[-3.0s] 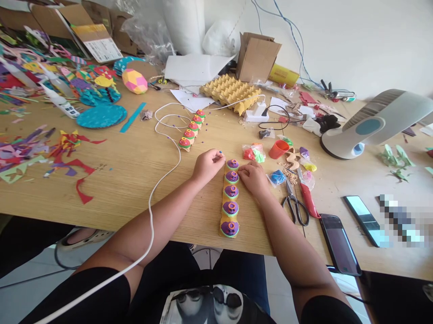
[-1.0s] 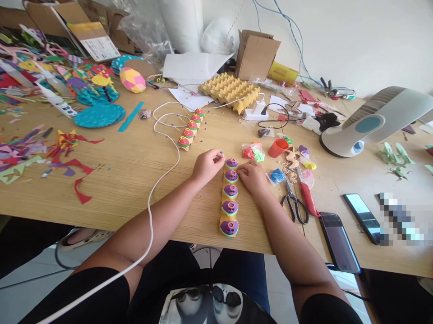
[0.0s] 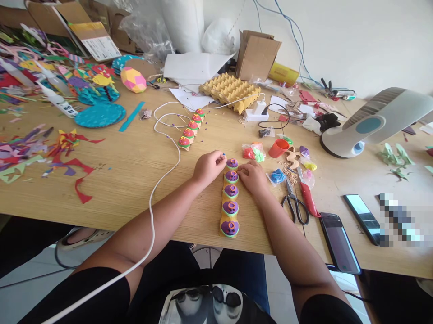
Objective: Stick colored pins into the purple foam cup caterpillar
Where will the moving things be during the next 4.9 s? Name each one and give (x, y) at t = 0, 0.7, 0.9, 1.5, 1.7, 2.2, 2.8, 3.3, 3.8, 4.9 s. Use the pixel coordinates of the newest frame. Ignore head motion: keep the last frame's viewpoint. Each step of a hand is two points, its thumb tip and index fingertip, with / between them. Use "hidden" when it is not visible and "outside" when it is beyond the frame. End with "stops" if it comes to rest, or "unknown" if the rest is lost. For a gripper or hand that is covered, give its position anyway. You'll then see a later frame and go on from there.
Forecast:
blue-headed pin: (223, 155) (223, 154) (223, 154) (224, 155) (224, 155) (223, 155) (224, 155) (224, 155) (224, 155) (227, 147)

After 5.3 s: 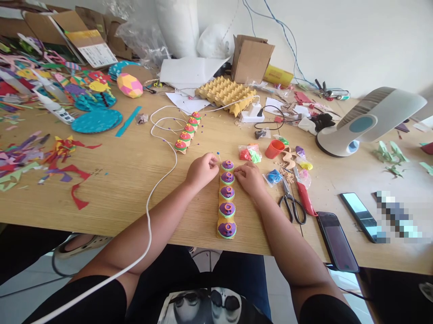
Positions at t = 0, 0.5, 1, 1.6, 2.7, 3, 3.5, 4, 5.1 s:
left hand: (215, 167)/(218, 163) (219, 168)/(220, 167) (215, 163)/(219, 159) (236, 173)/(236, 166) (235, 177)/(233, 176) (233, 176)/(233, 177) (228, 168)/(226, 167) stops
right hand: (237, 173)/(234, 173) (236, 172)/(233, 171) (249, 169)/(251, 158) (245, 163)/(246, 158) (234, 175)/(236, 178) (235, 172)/(237, 177) (294, 148)/(293, 148) (273, 153)/(273, 153) (277, 141)/(280, 150)

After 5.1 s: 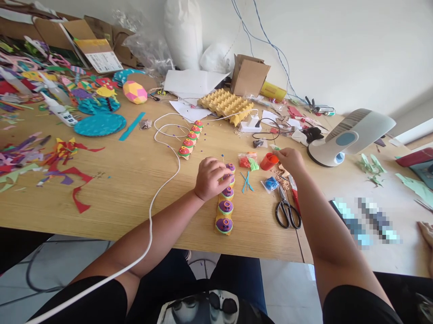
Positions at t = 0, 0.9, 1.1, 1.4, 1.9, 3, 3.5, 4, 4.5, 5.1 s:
thin toothpick pin: (275, 152) (252, 168) (253, 171) (250, 175) (241, 178) (245, 177) stops
right hand: (274, 151)/(276, 158) (254, 170)/(248, 178) (259, 167)/(253, 178) (255, 168)/(252, 180) (248, 172)/(247, 181) (242, 177)/(242, 181) (242, 178)/(242, 182) (245, 175)/(247, 178) (242, 177)/(243, 181) (243, 177)/(244, 183)

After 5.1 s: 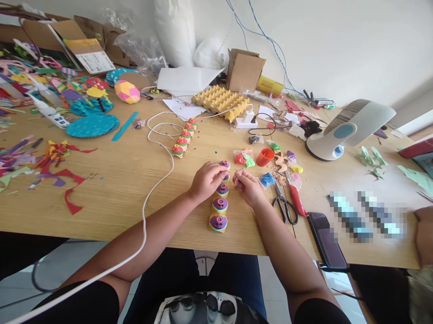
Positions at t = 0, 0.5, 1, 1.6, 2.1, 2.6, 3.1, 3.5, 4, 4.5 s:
thin toothpick pin: (240, 173) (240, 173) (238, 173) (235, 173) (232, 175) (231, 178) (231, 180) (239, 173) (236, 175) (240, 172)
left hand: (227, 172)/(230, 173) (229, 176)/(229, 177) (227, 173)/(226, 174) (229, 174)/(229, 174) (229, 176)/(231, 174) (231, 178)/(234, 176) (231, 182)/(230, 183) stops
right hand: (236, 173)/(238, 179) (240, 169)/(241, 181) (235, 174)/(235, 179) (233, 175)/(233, 180) (232, 177)/(230, 182) (231, 179)/(231, 184) (230, 184)/(229, 188) (240, 173)/(236, 173) (240, 171)/(237, 171) (241, 171)/(241, 175)

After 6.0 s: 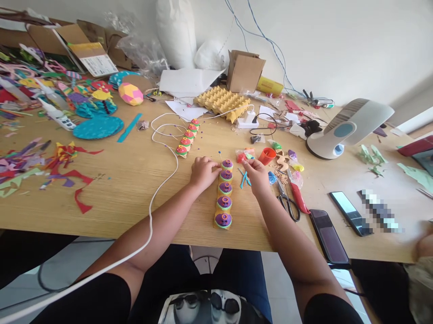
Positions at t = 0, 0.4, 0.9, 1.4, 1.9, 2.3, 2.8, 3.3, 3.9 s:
right hand: (242, 160)/(246, 166) (238, 159)/(240, 163) (236, 160)/(238, 165) (236, 160)/(238, 165) (235, 161)/(238, 166) (235, 161)/(238, 166) (234, 162)/(237, 168) stops

